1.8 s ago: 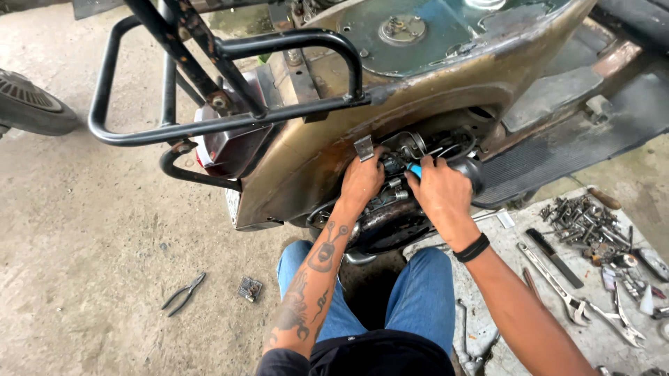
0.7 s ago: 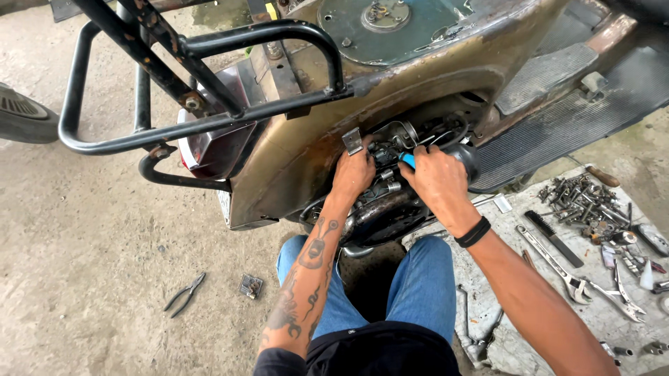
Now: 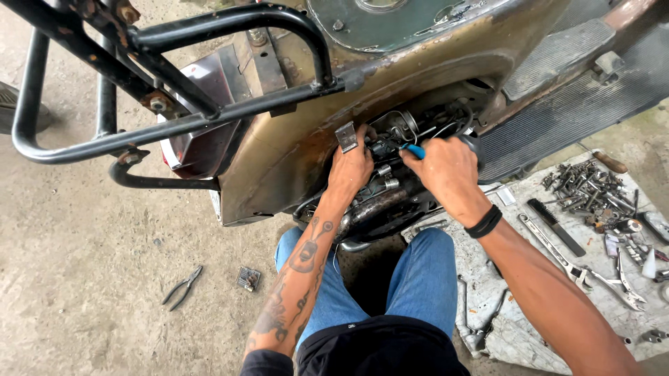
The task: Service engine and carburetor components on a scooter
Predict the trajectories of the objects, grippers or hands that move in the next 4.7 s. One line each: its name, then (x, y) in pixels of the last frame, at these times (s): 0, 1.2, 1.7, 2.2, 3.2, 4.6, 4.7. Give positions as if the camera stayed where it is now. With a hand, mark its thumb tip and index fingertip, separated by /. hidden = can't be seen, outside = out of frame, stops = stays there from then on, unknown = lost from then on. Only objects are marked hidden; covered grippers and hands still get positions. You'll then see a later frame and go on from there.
blue-handled screwdriver: (413, 150) (424, 157) (430, 157) (435, 164) (442, 166) (450, 161) (453, 160)
left hand: (365, 153)/(374, 138) (363, 155)/(368, 135) (364, 158)/(375, 140) (393, 137)/(395, 125) (400, 144)/(395, 143) (403, 145)/(390, 138) (399, 144)/(390, 137)
right hand: (402, 154)/(427, 160) (413, 167)/(433, 171) (427, 171)/(441, 175) (428, 176)/(443, 178) (432, 177)/(453, 169) (449, 171)/(453, 173) (453, 169)/(453, 173)

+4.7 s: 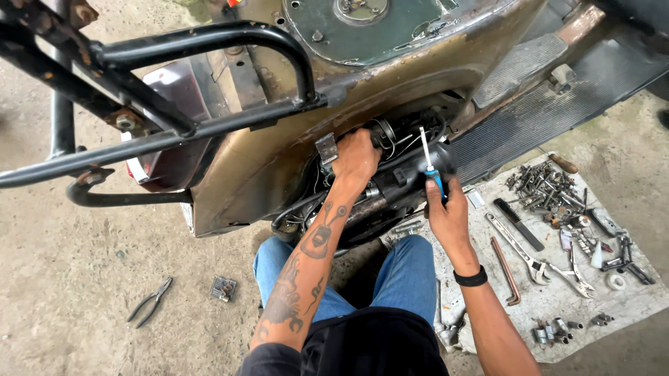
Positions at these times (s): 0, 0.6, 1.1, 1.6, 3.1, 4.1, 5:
blue-handled screwdriver: (431, 170) (439, 172) (449, 168) (483, 164) (443, 140) (467, 174) (456, 205)
left hand: (379, 153)/(370, 146) (377, 149)/(369, 146) (386, 154)/(377, 153) (380, 153)/(370, 153) (384, 148)/(378, 148) (383, 152)/(381, 153) (461, 198)/(463, 206)
right hand: (431, 179)/(431, 182) (435, 181)/(436, 183) (447, 174)/(439, 178) (482, 169)/(477, 176) (431, 148)/(441, 142) (462, 183)/(469, 162) (463, 221)/(464, 216)

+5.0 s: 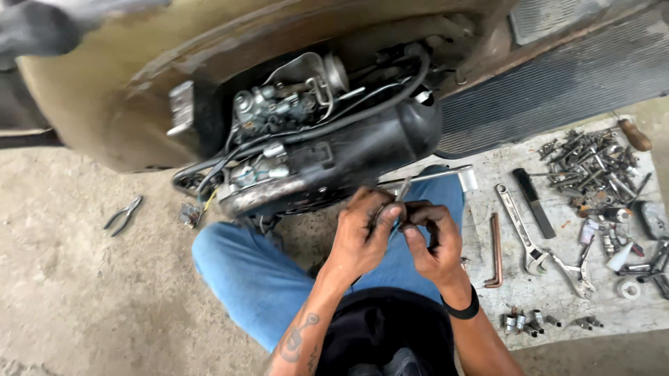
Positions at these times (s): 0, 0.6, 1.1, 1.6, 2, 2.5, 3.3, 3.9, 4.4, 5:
blue-handled screwdriver: (397, 206) (466, 140) (483, 112) (477, 104) (469, 105) (460, 111) (439, 108) (429, 111) (424, 110) (461, 101)
left hand: (396, 203)/(400, 213) (471, 142)/(466, 152) (493, 116)/(505, 107) (499, 125)/(500, 105) (501, 124)/(504, 100) (472, 125)/(474, 109) (485, 104)/(483, 98) (478, 110)/(480, 95) (476, 116)/(475, 95) (478, 116)/(481, 93)
right hand: (405, 226)/(411, 219) (469, 187)/(458, 190) (523, 151)/(510, 151) outside outside (502, 15)/(495, 27) outside (505, 4)/outside stops

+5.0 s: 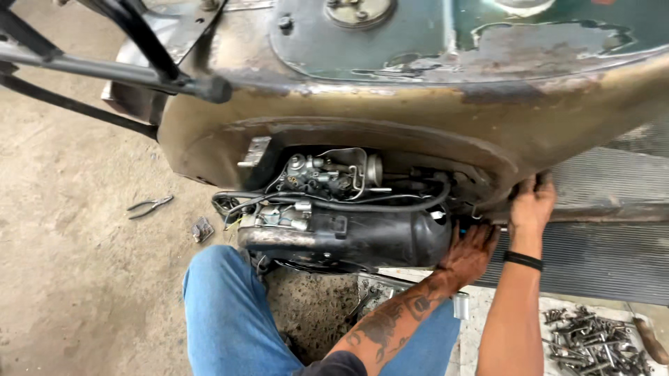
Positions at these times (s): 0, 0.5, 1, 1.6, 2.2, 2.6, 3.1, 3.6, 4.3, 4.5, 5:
black rubber hose: (371, 208) (371, 208) (371, 208) (371, 208) (371, 208) (371, 208) (386, 204) (379, 204) (380, 211) (384, 212) (391, 212)
left hand: (487, 244)/(494, 226) (455, 291)/(491, 263) (324, 173)/(328, 155) (360, 181)/(364, 181) (365, 181)/(367, 182) (360, 178)/(359, 181) (354, 180)/(360, 182) (355, 183)/(356, 183) (357, 184)/(357, 184) (355, 188)/(359, 188) (353, 184)/(355, 182)
right hand: (528, 163)/(525, 159) (526, 195)/(532, 173) (553, 197)/(558, 193) (553, 164)/(544, 159) (547, 170)/(534, 165) (537, 182)/(542, 173) (421, 189)/(420, 193) (425, 178)/(415, 181) (439, 195)/(425, 209) (458, 198)/(434, 209) (450, 197)/(443, 207)

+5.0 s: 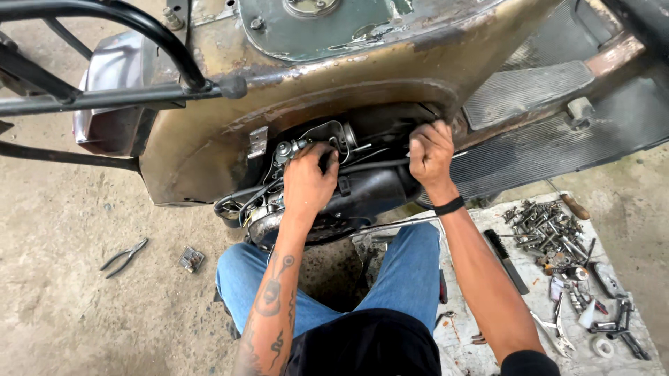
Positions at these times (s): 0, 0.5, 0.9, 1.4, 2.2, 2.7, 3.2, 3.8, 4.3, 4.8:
black rubber hose: (374, 165) (383, 186) (383, 186) (381, 201) (383, 199) (380, 211) (381, 203) (380, 196) (367, 187) (333, 167)
left hand: (335, 156)/(335, 155) (344, 163)/(340, 159) (344, 162)/(340, 160) (337, 153)/(335, 155) (330, 144)/(327, 150) (331, 147)/(328, 149) (319, 167)/(319, 160) (323, 179)/(324, 163) (267, 187)/(268, 176) (275, 172)/(272, 167)
right hand: (415, 137)/(410, 150) (430, 174)/(443, 173) (451, 158)/(451, 147) (425, 150)/(427, 151) (412, 147)/(426, 127) (405, 154)/(421, 138) (404, 154)/(426, 134) (405, 147)/(433, 135) (418, 149)/(427, 149) (349, 171)/(342, 156)

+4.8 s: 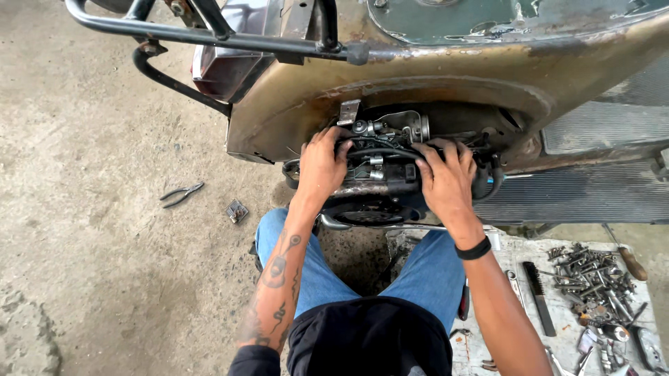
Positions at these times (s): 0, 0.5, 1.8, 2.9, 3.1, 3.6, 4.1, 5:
black rubber hose: (402, 154) (401, 161) (403, 181) (367, 187) (362, 186) (362, 187) (369, 185) (381, 182)
left hand: (350, 145)/(348, 140) (369, 171)/(361, 161) (365, 188)/(367, 174) (330, 205)/(312, 180) (332, 209)/(304, 163) (333, 207)/(311, 174) (351, 200)/(337, 174) (373, 188)/(363, 182)
right hand: (420, 160)/(417, 144) (423, 159)/(420, 152) (415, 183)/(415, 164) (380, 190)/(386, 180) (380, 187)/(387, 178) (378, 188)/(384, 176) (382, 184)/(384, 176) (388, 181)/(386, 174)

